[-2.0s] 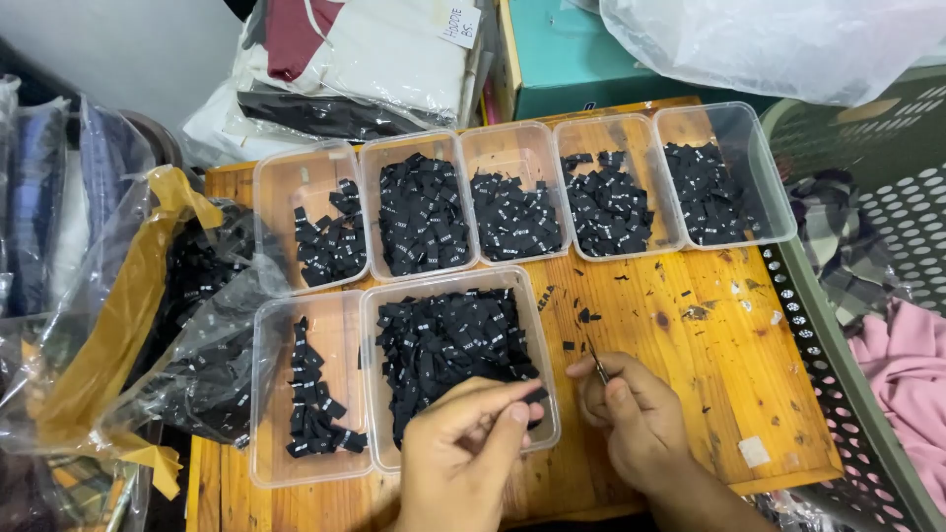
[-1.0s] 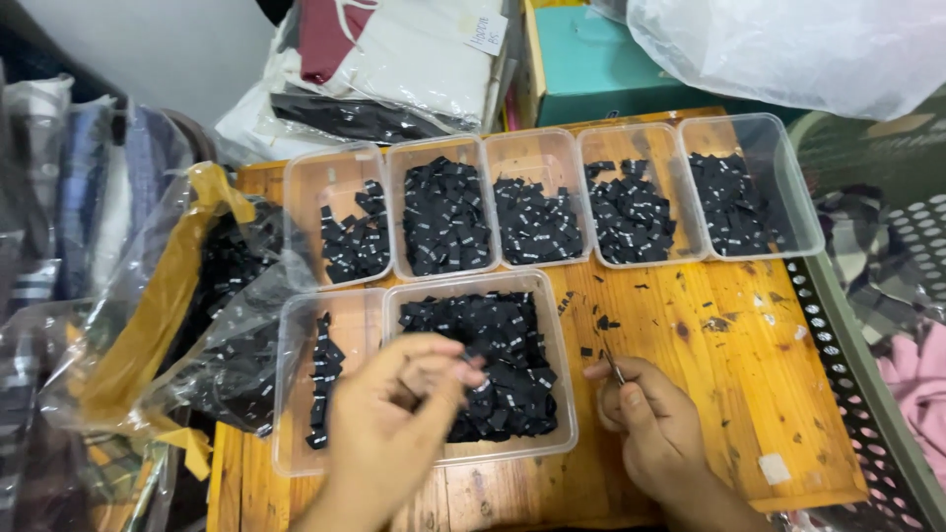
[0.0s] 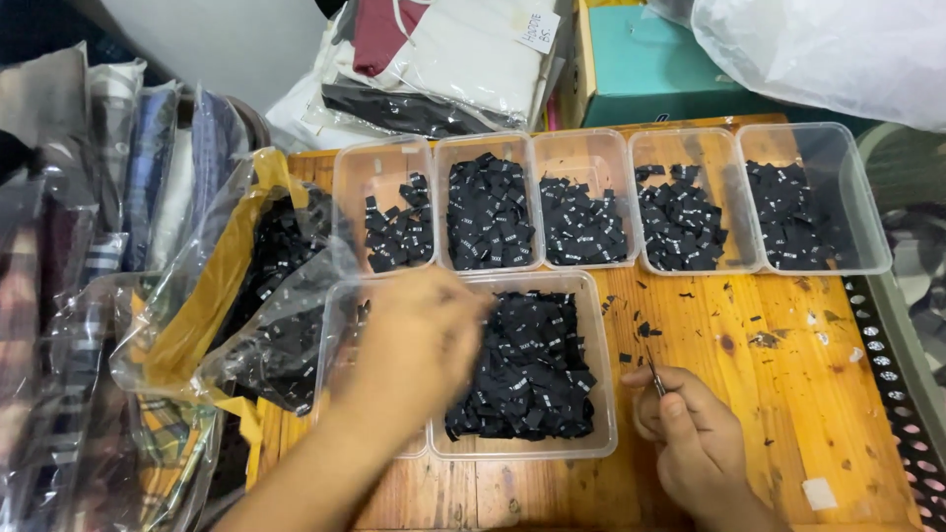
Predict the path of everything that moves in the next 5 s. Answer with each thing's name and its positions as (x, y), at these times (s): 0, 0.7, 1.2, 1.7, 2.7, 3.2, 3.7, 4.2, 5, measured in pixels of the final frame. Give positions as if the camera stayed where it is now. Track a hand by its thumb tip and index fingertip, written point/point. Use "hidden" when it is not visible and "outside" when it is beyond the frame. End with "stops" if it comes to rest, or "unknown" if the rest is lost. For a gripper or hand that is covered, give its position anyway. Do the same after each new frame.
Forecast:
black metal thread snips: (656, 378) (663, 380) (655, 390) (635, 415) (644, 426) (644, 426) (647, 430) (650, 414) (673, 410)
small black fabric label: hidden hidden (584, 388) (607, 389) (611, 401) (612, 401) (619, 408) (627, 413) (634, 429)
left hand: (478, 313)/(492, 308) (524, 348)/(529, 351) (572, 388)/(576, 392) (601, 393)/(604, 389) (607, 401)/(612, 401) (608, 405)/(609, 404) (617, 411)/(619, 414) (619, 416)/(624, 408) (643, 438)/(639, 423)
right hand: (667, 399)/(629, 381) (677, 405)/(637, 383) (668, 418)/(628, 385) (638, 438)/(611, 412) (640, 445)/(615, 417) (640, 441)/(612, 414) (645, 449)/(619, 422) (661, 435)/(624, 414) (654, 431)/(636, 415)

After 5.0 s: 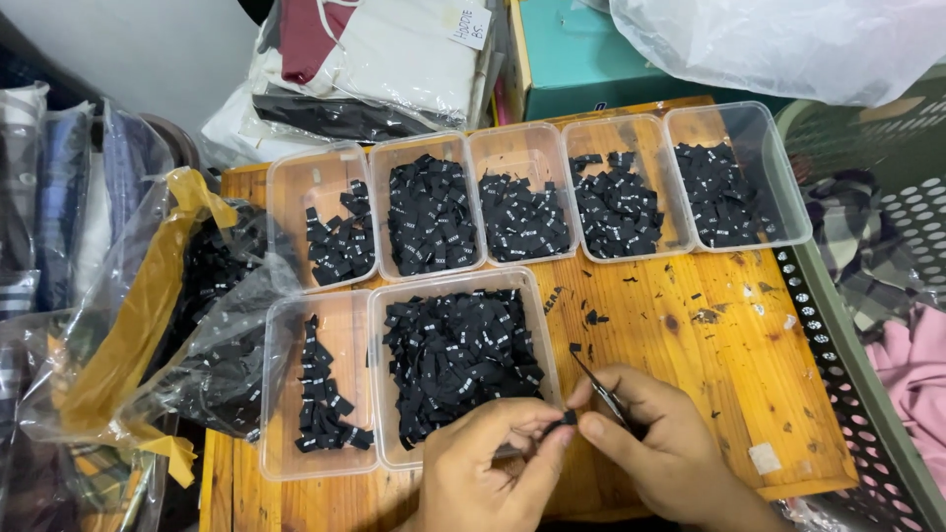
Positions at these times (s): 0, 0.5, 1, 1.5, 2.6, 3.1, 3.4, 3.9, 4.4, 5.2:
black metal thread snips: (606, 396) (613, 373) (595, 387) (600, 398) (579, 408) (565, 422) (566, 425) (567, 424) (564, 425) (574, 431)
small black fabric label: (565, 420) (574, 401) (557, 409) (547, 423) (536, 403) (532, 404) (533, 409) (535, 410) (532, 410) (540, 413)
left hand: (568, 429)/(562, 414) (569, 417)/(563, 404) (552, 414)/(543, 413) (553, 429)/(553, 421) (537, 411)/(541, 400) (529, 409)/(534, 407) (531, 415)/(536, 413) (532, 413)/(538, 415) (531, 415)/(537, 417) (538, 419)/(544, 421)
right hand: (587, 419)/(573, 405) (593, 391)/(590, 409) (579, 412)/(562, 403) (576, 419)/(565, 411) (603, 427)/(556, 408) (571, 444)/(539, 424) (572, 448)/(542, 423) (571, 447)/(549, 426) (568, 447)/(545, 426) (574, 448)/(545, 439)

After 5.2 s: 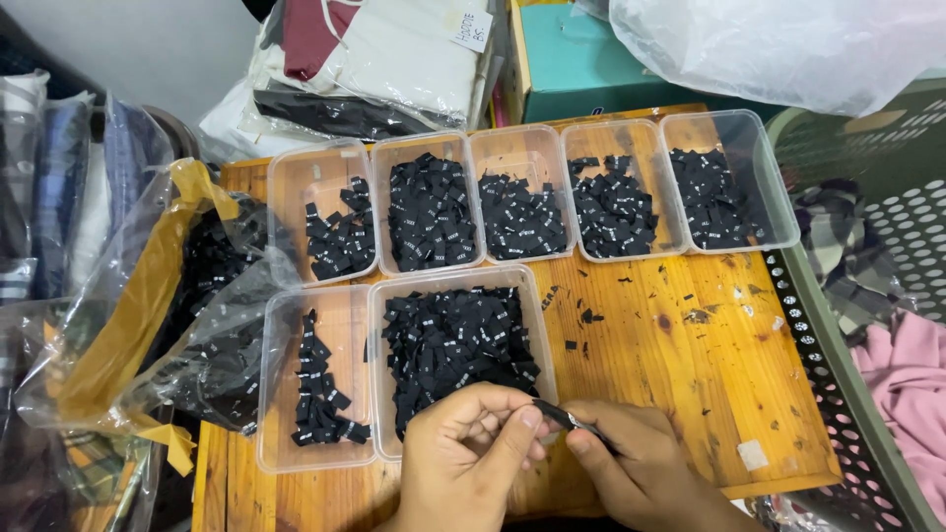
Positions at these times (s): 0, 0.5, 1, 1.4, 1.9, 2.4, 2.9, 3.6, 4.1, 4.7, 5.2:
black metal thread snips: (571, 421) (584, 402) (596, 410) (610, 399) (610, 381) (632, 377) (812, 262) (774, 268) (621, 295) (526, 224) (554, 287)
small black fabric label: (538, 403) (543, 395) (556, 431) (559, 418) (560, 390) (574, 362) (744, 258) (711, 263) (565, 291) (484, 222) hidden
left hand: (536, 410)/(542, 412) (542, 408)/(539, 361) (552, 448)/(549, 383) (546, 433)/(546, 383) (508, 400)/(515, 385) (497, 396)/(502, 385) (498, 402)/(506, 386) (472, 416)/(490, 407) unknown
right hand: (571, 437)/(542, 430) (598, 421)/(558, 414) (571, 428)/(572, 427) (574, 408)/(575, 418) (576, 385)/(573, 396) (591, 364)/(593, 375) (763, 260)/(761, 268) (727, 263)/(727, 278) (579, 290)/(579, 292) (492, 238)/(492, 224) (552, 304)/(534, 285)

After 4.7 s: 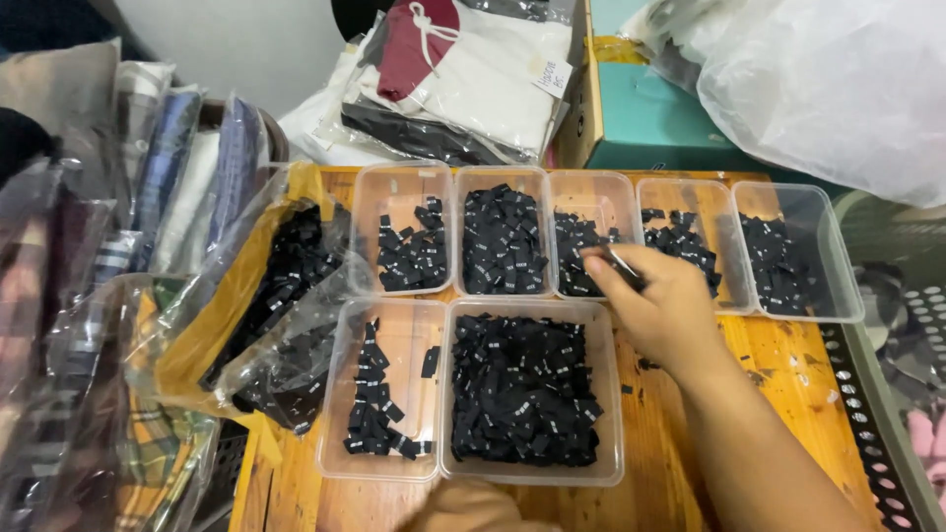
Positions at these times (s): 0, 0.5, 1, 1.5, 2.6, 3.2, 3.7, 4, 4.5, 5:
black metal thread snips: (622, 267) (646, 333) (648, 343) (660, 358) (610, 405) (602, 406) stops
left hand: (584, 490)/(587, 476) (509, 402)/(527, 396) (524, 407)/(528, 417) (593, 408)/(585, 406) (560, 390)/(567, 390) (562, 394)/(565, 397) stops
right hand: (590, 276)/(584, 262) (645, 349)/(622, 328) (643, 352)/(620, 330) (685, 358)/(622, 359) (620, 418)/(587, 405) (606, 416)/(578, 403) (609, 420)/(579, 406) stops

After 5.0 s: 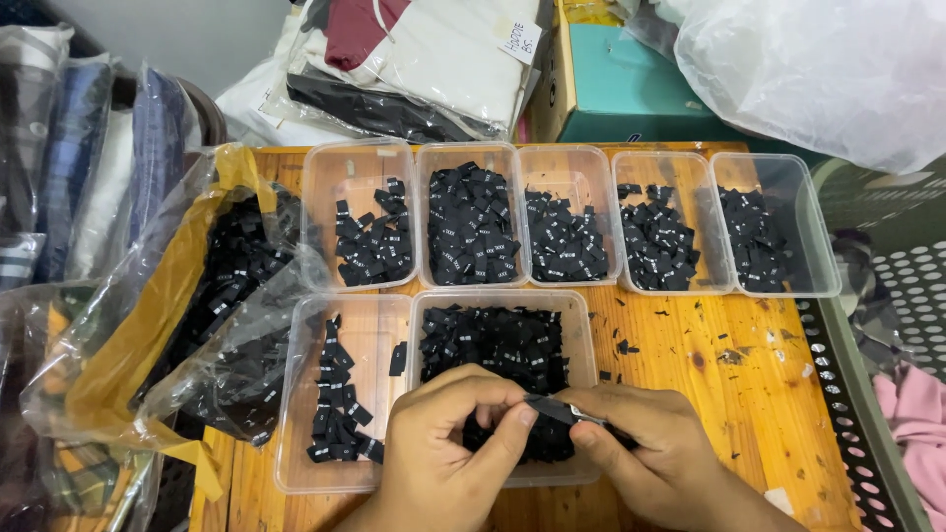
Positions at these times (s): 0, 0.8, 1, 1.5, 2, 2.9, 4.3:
black metal thread snips: (572, 414) (578, 408) (605, 397) (640, 367) (636, 375) (570, 397) (558, 408)
small black fabric label: (532, 400) (533, 396) (540, 395) (562, 371) (575, 378) (523, 379) (519, 388)
left hand: (528, 403)/(531, 411) (527, 402)/(533, 405) (526, 400)/(531, 386) (517, 408)/(556, 369) (537, 426)/(566, 368) (511, 385)/(510, 378) (510, 399)/(509, 388)
right hand: (578, 431)/(544, 412) (584, 423)/(553, 400) (618, 404)/(593, 404) (603, 393)/(594, 391) (591, 394)/(583, 394) (595, 411)/(559, 428) (564, 430)/(544, 417)

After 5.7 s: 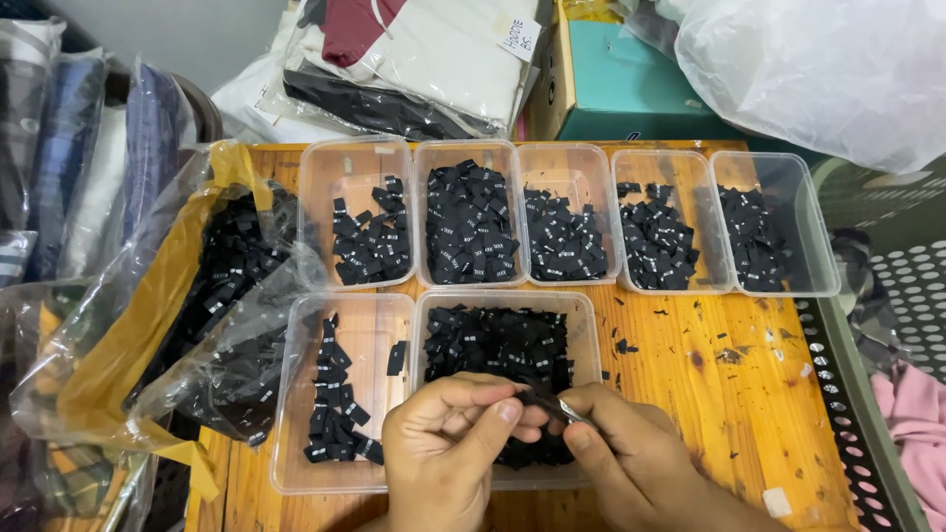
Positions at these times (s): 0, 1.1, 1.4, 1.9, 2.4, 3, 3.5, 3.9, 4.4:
black metal thread snips: (565, 409) (563, 414) (562, 414) (585, 393) (617, 380) (846, 309) (824, 309) (766, 327) (683, 379)
small black fabric label: (526, 393) (527, 398) (529, 399) (536, 400) (570, 408) (793, 296) hidden hidden hidden
left hand: (515, 402)/(512, 396) (519, 409)/(515, 398) (522, 410)/(518, 400) (529, 406)/(523, 388) (547, 415)/(543, 382) (550, 400)/(543, 385) (542, 387)/(552, 381) (523, 449)/(562, 433) (523, 421)/(544, 423)
right hand: (574, 432)/(548, 415) (574, 435)/(550, 426) (571, 435)/(551, 424) (595, 415)/(567, 414) (586, 402)/(590, 408) (803, 301)/(799, 309) (798, 288)/(796, 277) (752, 328)/(750, 301) (702, 409)/(675, 367)

